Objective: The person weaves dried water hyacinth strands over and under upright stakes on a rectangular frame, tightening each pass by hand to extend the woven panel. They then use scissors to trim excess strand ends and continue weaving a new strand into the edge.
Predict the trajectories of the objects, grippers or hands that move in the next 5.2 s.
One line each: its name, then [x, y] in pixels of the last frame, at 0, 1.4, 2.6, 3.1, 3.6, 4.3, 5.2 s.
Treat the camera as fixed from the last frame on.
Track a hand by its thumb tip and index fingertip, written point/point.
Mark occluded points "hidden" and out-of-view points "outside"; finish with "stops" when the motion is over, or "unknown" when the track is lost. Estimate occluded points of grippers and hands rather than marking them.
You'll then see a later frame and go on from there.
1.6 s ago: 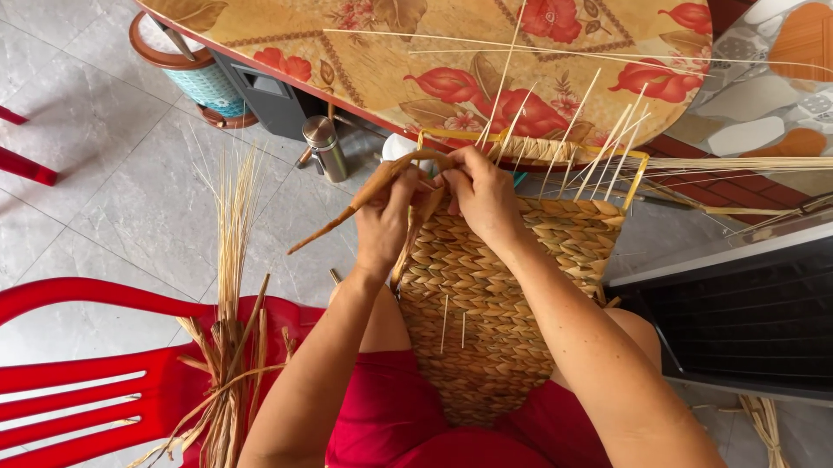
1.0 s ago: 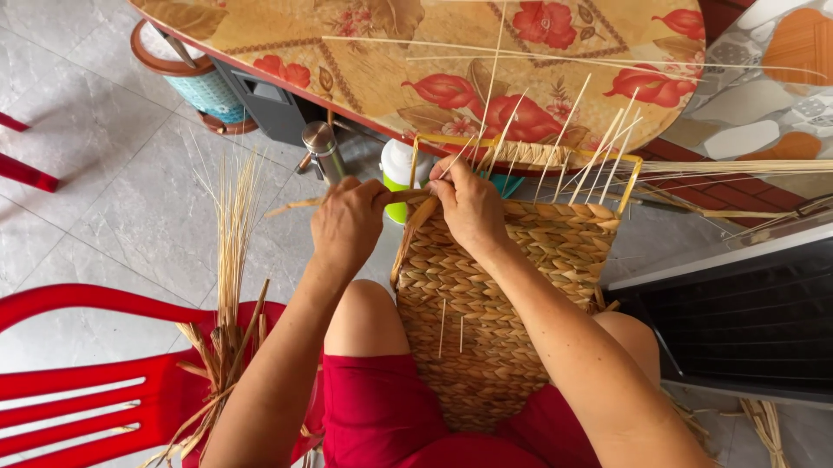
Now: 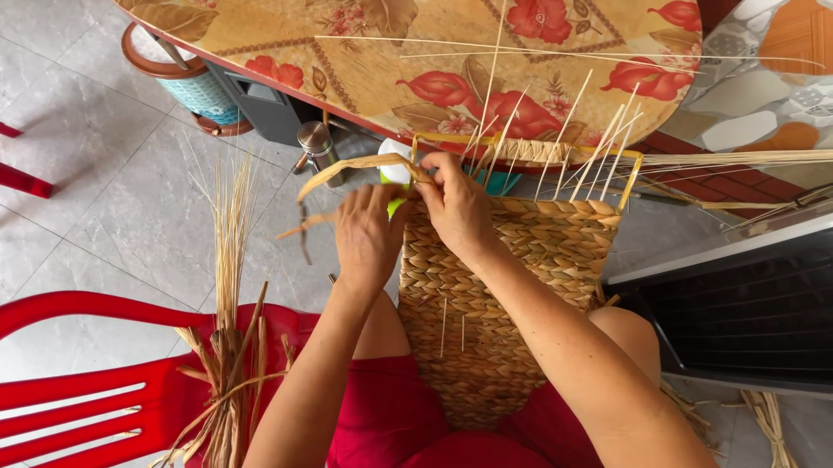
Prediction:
gray metal scissors: hidden hidden hidden hidden hidden [727, 260] [645, 257]
curved dried water hyacinth strand: [354, 164] [380, 169] [362, 192] [354, 199] [353, 205] [351, 205] [389, 213]
left hand: [411, 205]/[394, 186] [333, 189]/[352, 190] [404, 190]/[421, 197] [400, 191]/[415, 203] [398, 185]/[415, 195] [396, 182]/[410, 195] [493, 174]/[480, 170]
right hand: [418, 179]/[428, 167] [480, 247]/[474, 232] [588, 252]/[590, 245] [594, 279]/[599, 270] [591, 283]/[598, 272] [691, 266]/[704, 245] [631, 274]/[627, 243]

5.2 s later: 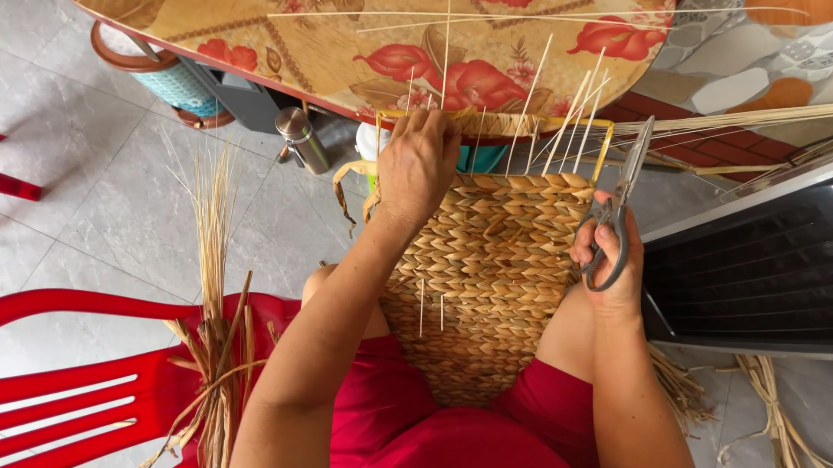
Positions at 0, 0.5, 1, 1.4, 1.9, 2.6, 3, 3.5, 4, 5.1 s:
gray metal scissors: [617, 208] [614, 205] [611, 206] [605, 207] [512, 197] [535, 237] [489, 242] [477, 225] [532, 236] [553, 228]
left hand: [457, 134]/[444, 132] [462, 109]/[452, 113] [467, 88]/[453, 86] [466, 78]/[450, 77] [479, 118]/[463, 108] [394, 123]/[383, 105] [438, 160]/[424, 159] [434, 163]/[428, 165] [455, 163]/[448, 158] [493, 124]/[483, 98]
right hand: [603, 226]/[600, 197] [601, 224]/[597, 194] [598, 225]/[596, 195] [583, 232]/[587, 198] [506, 234]/[521, 182] [532, 264]/[516, 224] [480, 256]/[472, 230] [468, 234]/[459, 213] [513, 270]/[533, 224] [535, 259]/[563, 214]

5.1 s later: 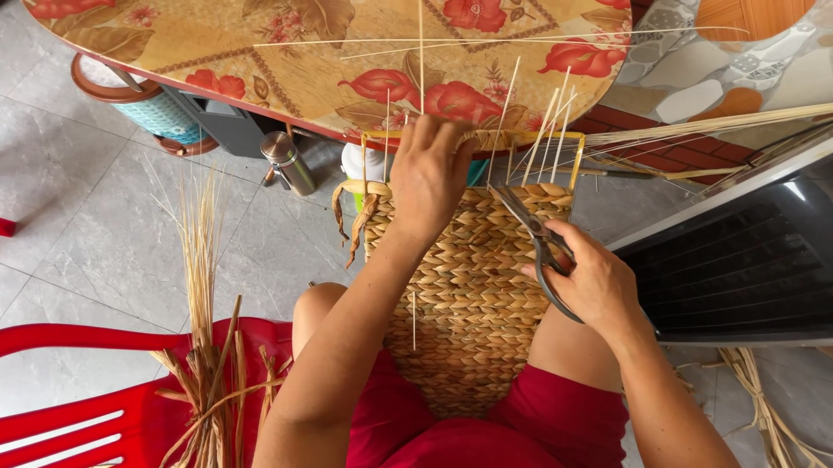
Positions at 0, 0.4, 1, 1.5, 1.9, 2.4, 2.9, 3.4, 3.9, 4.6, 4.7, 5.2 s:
gray metal scissors: [538, 239] [527, 228] [544, 250] [544, 248] [539, 227] [540, 226] [510, 240] [494, 254] [482, 244] [490, 271] [507, 270] [526, 248]
left hand: [475, 141]/[465, 118] [498, 146]/[489, 137] [475, 118]/[468, 93] [527, 161]/[521, 154] [533, 137]/[517, 128] [431, 120]/[418, 92] [433, 208]/[440, 179] [428, 183]/[423, 181] [426, 176]/[423, 169] [424, 200]/[422, 188] [431, 214]/[437, 197] [458, 234]/[481, 186]
right hand: [521, 269]/[546, 225] [513, 257]/[535, 216] [523, 275]/[544, 238] [524, 263]/[542, 230] [520, 251]/[551, 212] [521, 250]/[547, 212] [496, 263]/[512, 222] [481, 281]/[493, 234] [474, 271]/[489, 228] [480, 286]/[487, 251] [491, 293]/[507, 252] [509, 270]/[531, 227]

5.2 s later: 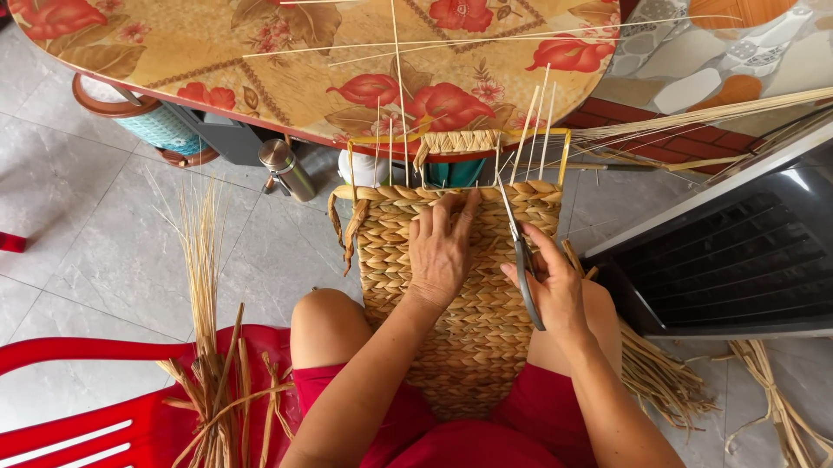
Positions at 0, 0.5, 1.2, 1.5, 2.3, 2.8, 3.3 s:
gray metal scissors: [519, 247] [517, 250] [544, 255] [542, 257] [528, 254] [510, 244] [509, 252]
left hand: [451, 235]/[470, 186] [465, 224]/[474, 187] [468, 180]/[467, 182] [468, 234]/[458, 220] [431, 230]/[431, 222] [445, 225]/[441, 222] [437, 255]/[412, 241]
right hand: [503, 270]/[524, 226] [504, 272]/[521, 230] [533, 284]/[548, 237] [551, 282]/[546, 238] [531, 276]/[525, 235] [522, 263]/[505, 228] [522, 272]/[506, 236]

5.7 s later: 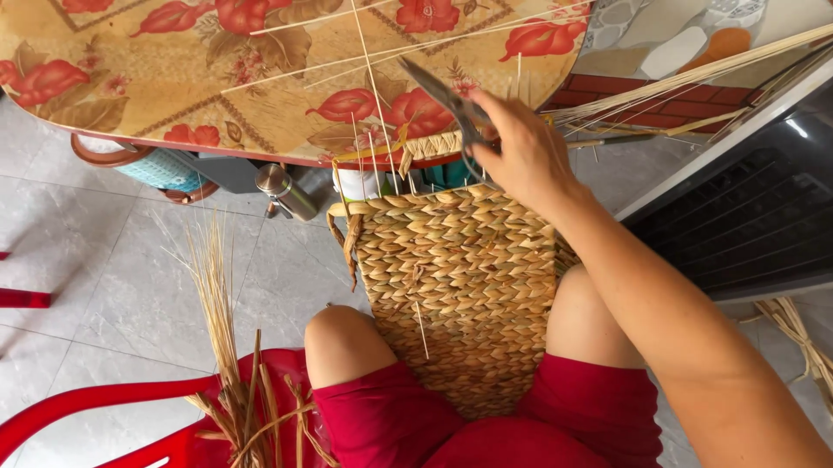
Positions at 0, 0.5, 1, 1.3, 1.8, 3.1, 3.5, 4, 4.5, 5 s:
gray metal scissors: [461, 112] [410, 89] [424, 96] [424, 96] [424, 96] [424, 96] [424, 96] [424, 94] [564, 59] [498, 241]
straight dried water hyacinth strand: hidden hidden hidden hidden [257, 403] [533, 162] [431, 260] [430, 235] [427, 243] [438, 258]
right hand: [470, 146]/[474, 98] [428, 101]/[416, 76] [480, 199]/[475, 181] [477, 206]/[469, 184] [481, 202]/[473, 181] [582, 153]/[574, 151] [485, 223]/[470, 217] [462, 108]/[455, 81] [557, 131]/[539, 75] [494, 254]/[485, 241]

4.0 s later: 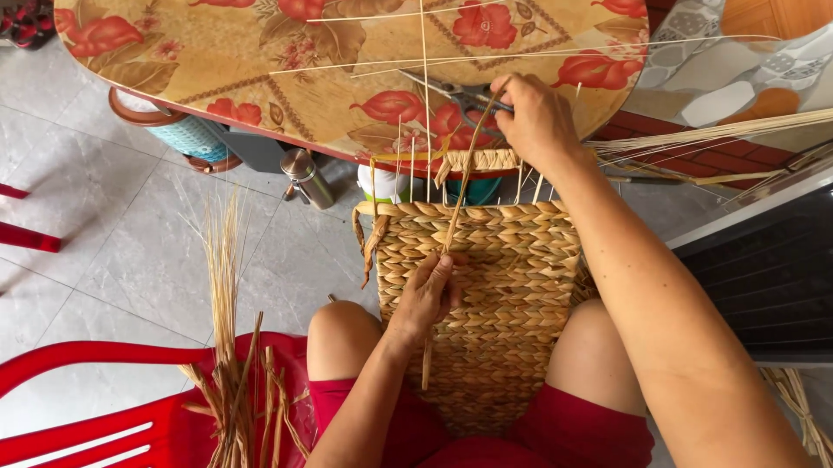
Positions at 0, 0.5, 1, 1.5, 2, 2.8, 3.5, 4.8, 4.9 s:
gray metal scissors: [469, 97] [629, 86] [519, 253] [518, 102] [494, 76] [504, 78] stops
straight dried water hyacinth strand: [450, 237] [446, 244] [456, 260] [434, 247] [432, 250] [490, 222] [502, 235] [530, 222] [538, 219]
left hand: [446, 254]/[466, 263] [440, 265]/[463, 277] [451, 275]/[473, 288] [431, 250]/[464, 253] [429, 245]/[456, 245] [487, 229]/[501, 248] [493, 291]/[502, 320] [491, 332]/[502, 346] [499, 325]/[507, 334]
right hand: [501, 117]/[499, 90] [603, 154]/[592, 97] [512, 265]/[503, 251] [523, 135]/[534, 96] [520, 104]/[502, 92] [499, 192]/[494, 197] [506, 165]/[502, 168] [565, 104]/[559, 112] [586, 94]/[581, 98]

